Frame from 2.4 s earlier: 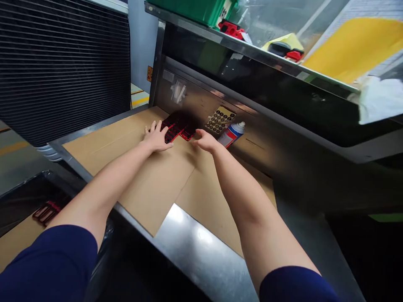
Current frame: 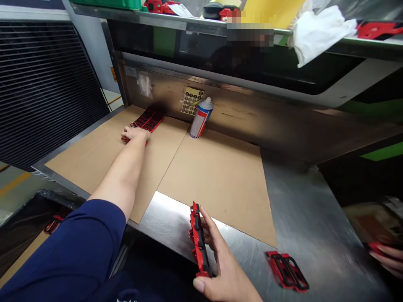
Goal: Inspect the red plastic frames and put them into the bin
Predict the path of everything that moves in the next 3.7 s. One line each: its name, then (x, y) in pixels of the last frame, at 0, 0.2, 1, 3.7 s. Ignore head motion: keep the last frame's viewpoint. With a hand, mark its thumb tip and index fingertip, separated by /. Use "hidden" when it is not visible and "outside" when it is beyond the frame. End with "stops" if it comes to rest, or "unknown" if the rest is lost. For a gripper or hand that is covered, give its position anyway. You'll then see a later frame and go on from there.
red and black plastic frame: (199, 241) (207, 248) (211, 283) hidden
small bunch of red and black frames: (128, 138) (131, 138) (141, 139) (147, 151)
right hand: (193, 283)/(201, 210) (201, 290)/(205, 216) outside/(208, 235) (161, 269)/(162, 269)

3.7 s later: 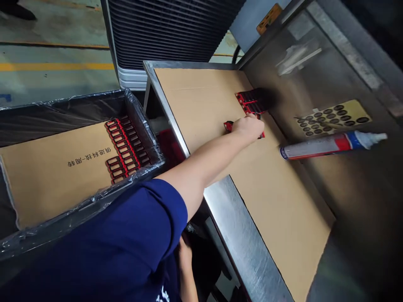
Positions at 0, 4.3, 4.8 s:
right hand: (176, 225)/(173, 224) (251, 110)/(267, 93) (250, 111)/(264, 94)

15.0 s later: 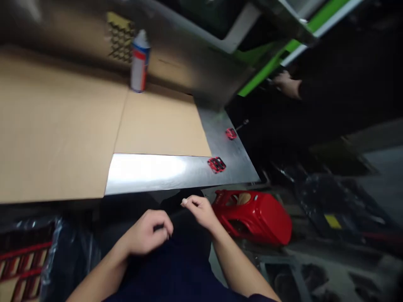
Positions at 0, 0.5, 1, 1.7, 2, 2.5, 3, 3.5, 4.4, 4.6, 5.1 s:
pair of red and black frames: (217, 165) (224, 161) (226, 163) (190, 267) (190, 259) (192, 247) (184, 245) (191, 246) (184, 248) (184, 249) (189, 249)
right hand: (184, 198)/(186, 206) (220, 168)/(233, 156) (223, 167)/(230, 160) (191, 300)/(182, 244) (188, 286)/(180, 242) (189, 263)/(184, 228) (206, 246)/(196, 234) (201, 254)/(196, 254) (189, 256)/(191, 265) (190, 259)/(190, 266) (194, 258)/(189, 239)

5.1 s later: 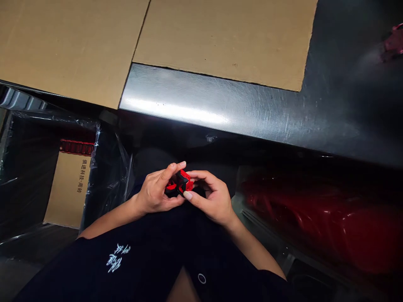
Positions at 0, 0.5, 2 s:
left hand: (186, 193)/(176, 162) (186, 199)/(178, 172) (186, 205)/(177, 171)
right hand: (184, 193)/(186, 175) (193, 191)/(190, 180) (183, 188)/(179, 188)

